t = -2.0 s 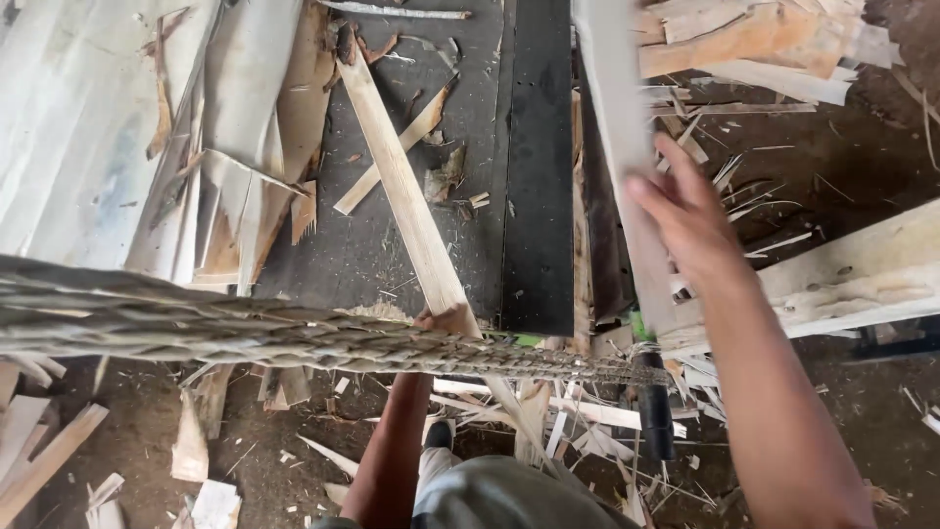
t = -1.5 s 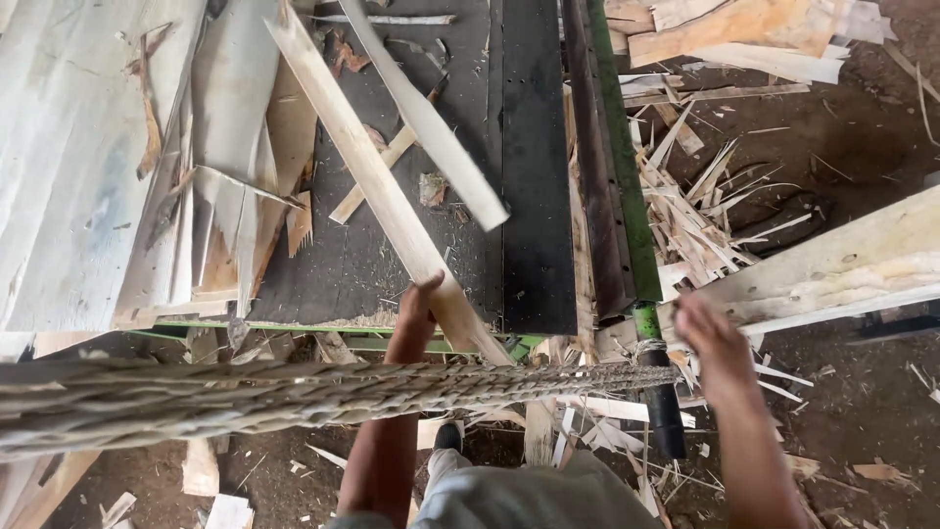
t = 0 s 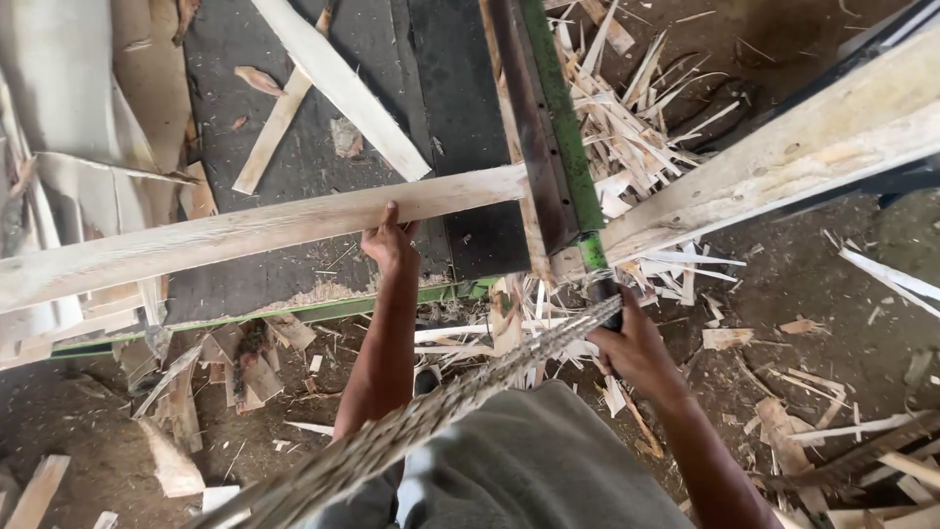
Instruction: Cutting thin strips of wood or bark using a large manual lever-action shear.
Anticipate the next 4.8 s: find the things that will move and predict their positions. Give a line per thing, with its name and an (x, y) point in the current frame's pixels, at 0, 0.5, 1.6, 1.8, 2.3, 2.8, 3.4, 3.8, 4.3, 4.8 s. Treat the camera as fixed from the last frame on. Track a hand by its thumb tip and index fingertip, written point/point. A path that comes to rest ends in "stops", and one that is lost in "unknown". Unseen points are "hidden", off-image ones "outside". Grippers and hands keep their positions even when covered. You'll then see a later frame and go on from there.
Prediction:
green shear blade lever with black handle: (560, 147) (587, 124) (552, 144) (551, 138) (551, 138) (547, 139) (563, 114) (515, 135) (541, 54) (541, 54)
long narrow tan veneer strip: (264, 228) (272, 224) (397, 221) (366, 234) (356, 245) (246, 237) (260, 196) (273, 211) (276, 258) (289, 322)
left hand: (390, 203)/(384, 205) (393, 198)/(390, 202) (354, 291)/(355, 292) (327, 309)/(323, 309) (326, 309)/(341, 301) (238, 242)/(222, 254) (257, 192)/(227, 204) (261, 214)/(239, 220) (245, 262)/(238, 257) (255, 343)/(252, 333)
right hand: (586, 326)/(600, 285) (620, 313)/(622, 276) (574, 329)/(589, 304) (577, 330)/(593, 306) (585, 339)/(589, 298) (586, 321)/(594, 279) (608, 304)/(610, 268) (549, 325)/(567, 292) (583, 298)/(577, 281) (500, 319)/(491, 315)

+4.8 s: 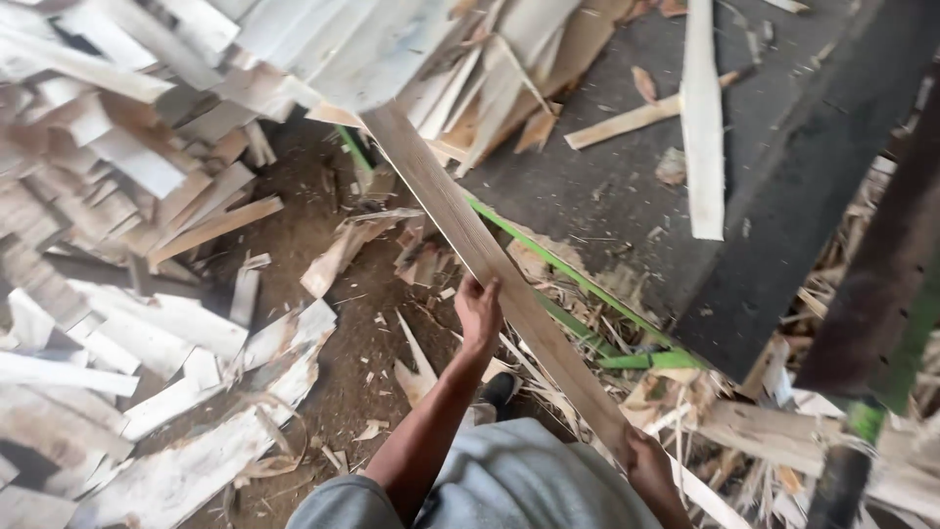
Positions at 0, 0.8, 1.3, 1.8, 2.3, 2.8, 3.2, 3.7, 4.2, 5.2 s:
wide ragged veneer sheet: hidden hidden (794, 336) (794, 336) (802, 321) (830, 319) (922, 310) outside outside (752, 137)
left hand: (494, 276)/(493, 267) (548, 306)/(552, 305) (660, 297)/(657, 283) (666, 303)/(661, 279) (665, 298)/(659, 276) (664, 300)/(659, 278) (660, 302)/(656, 279) (670, 308)/(663, 286) (674, 303)/(665, 285) (643, 292)/(635, 301)
right hand: (630, 428)/(623, 417) (564, 426)/(569, 416) (619, 461)/(623, 451) (617, 423)/(619, 419) (636, 405)/(638, 404) (657, 407)/(652, 402) (725, 391)/(723, 387) (882, 398)/(865, 398) (821, 262)/(860, 223) (876, 396)/outside

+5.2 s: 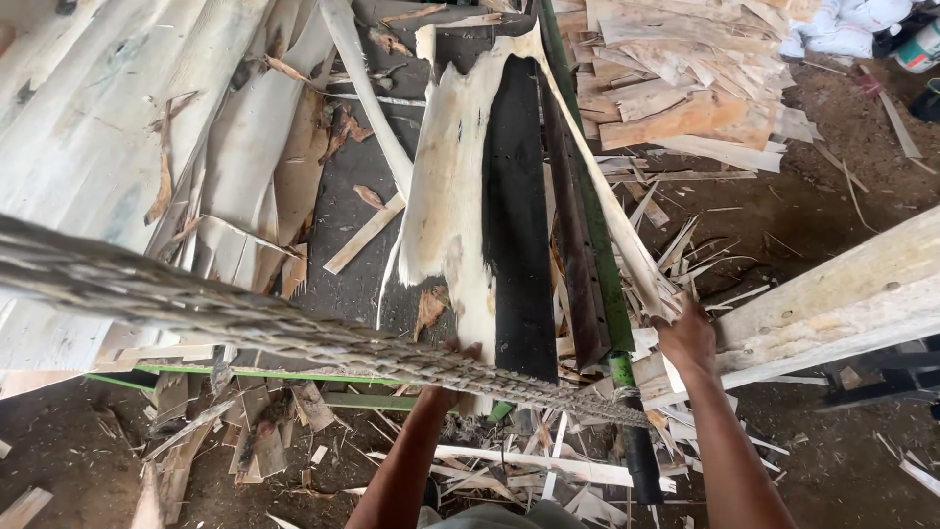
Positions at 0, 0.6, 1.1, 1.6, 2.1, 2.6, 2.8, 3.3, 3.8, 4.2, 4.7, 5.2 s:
wide ragged veneer sheet: (452, 198) (472, 203) (497, 212) (471, 238) (467, 250) (460, 260) (459, 257) (468, 265) (458, 293) (489, 306) (484, 327) (518, 283)
left hand: (470, 344)/(472, 353) (474, 346)/(492, 354) (459, 371)/(465, 372) (424, 389)/(422, 379) (418, 403)/(422, 375) (423, 405)/(419, 388) (411, 403)/(409, 376) (406, 421)/(410, 392) (432, 426)/(428, 383) (436, 440)/(428, 383) (414, 474)/(409, 422) (463, 371)/(472, 359)
right hand: (649, 321)/(680, 293) (592, 257)/(600, 231) (509, 359)/(483, 324) (657, 407)/(648, 400) (654, 415)/(611, 403) (643, 448)/(621, 418) (622, 454)/(617, 422) (626, 454)/(625, 419) (642, 434)/(637, 400) (637, 439)/(634, 403) (647, 433)/(642, 387) (606, 449)/(616, 414)

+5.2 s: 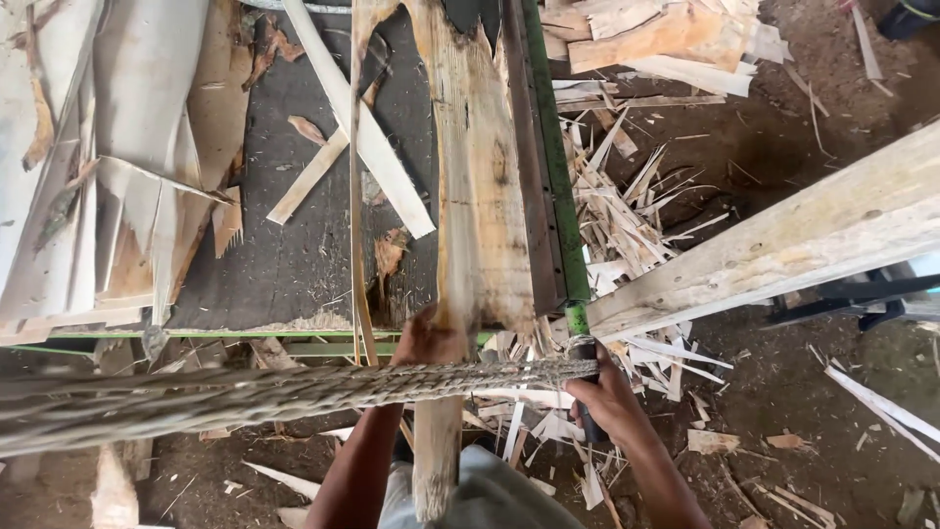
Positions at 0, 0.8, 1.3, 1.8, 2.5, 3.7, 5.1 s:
green shear blade lever with black handle: (555, 184) (562, 173) (543, 183) (529, 192) (554, 185) (554, 176) (558, 172)
wide ragged veneer sheet: (479, 220) (481, 202) (480, 204) (476, 201) (459, 198) (429, 146) (406, 193)
left hand: (425, 314)/(435, 302) (455, 292)/(441, 263) (454, 298)/(444, 267) (461, 299)/(451, 271) (439, 297)/(415, 264) (388, 232)/(390, 235) (403, 264)/(399, 249)
right hand: (568, 384)/(579, 349) (580, 369)/(587, 335) (559, 376)/(571, 337) (541, 385)/(549, 363) (570, 376)/(577, 353) (566, 375)/(574, 360) (531, 357)/(530, 368)

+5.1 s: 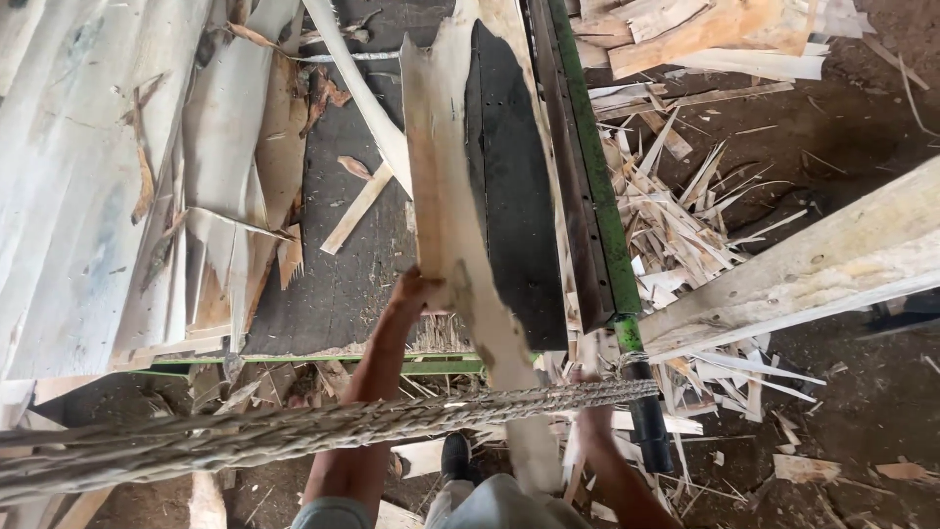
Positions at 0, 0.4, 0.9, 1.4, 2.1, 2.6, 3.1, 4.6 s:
green shear blade lever with black handle: (596, 191) (596, 191) (598, 190) (584, 194) (586, 201) (575, 195) (586, 203) (590, 222)
wide ragged veneer sheet: (448, 213) (479, 220) (511, 236) (527, 233) (527, 228) (525, 205) (530, 191) (519, 201)
left hand: (446, 282)/(443, 267) (480, 319)/(475, 297) (502, 340)/(487, 307) (520, 335)/(510, 312) (521, 326)/(516, 308) (519, 315)/(514, 299) (515, 283)/(507, 266) (507, 259)/(500, 246)
right hand: (578, 374)/(577, 385) (659, 403)/(655, 389) (622, 404)/(623, 372) (600, 409)/(616, 373) (610, 405)/(625, 369) (592, 403)/(607, 378) (604, 404)/(621, 376) (615, 411)/(628, 390)

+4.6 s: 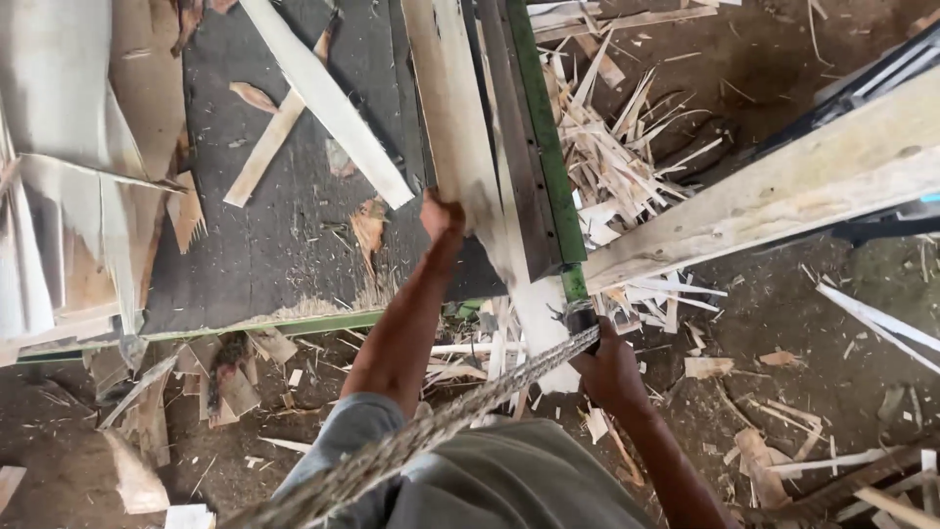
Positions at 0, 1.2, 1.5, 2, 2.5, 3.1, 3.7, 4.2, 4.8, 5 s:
green shear blade lever with black handle: (545, 154) (545, 156) (563, 167) (601, 138) stops
wide ragged veneer sheet: (458, 132) (297, 152) (239, 165) (256, 194) (253, 210) (239, 209) (228, 209) (263, 205) (356, 159) (358, 170)
thin forked veneer offcut: (538, 301) (538, 301) (538, 301) (491, 341) (531, 289) (565, 282) (625, 257) (708, 134) (707, 165) (707, 165)
left hand: (451, 200)/(441, 185) (428, 268)/(410, 264) (360, 271)/(331, 259) (352, 308)/(345, 290) (318, 313)/(312, 295) (273, 335)/(270, 317) (315, 339)/(312, 323) (348, 324)/(345, 308) (416, 277)/(417, 269) (423, 286)/(420, 276)
right hand: (575, 350)/(586, 327) (552, 349)/(569, 315) (549, 348)/(563, 319) (452, 329)/(446, 337) (489, 313)/(485, 321) (556, 354)/(561, 340) (552, 269)/(563, 251) (605, 168)/(626, 134) (548, 346)/(527, 346) (537, 378)/(531, 382)

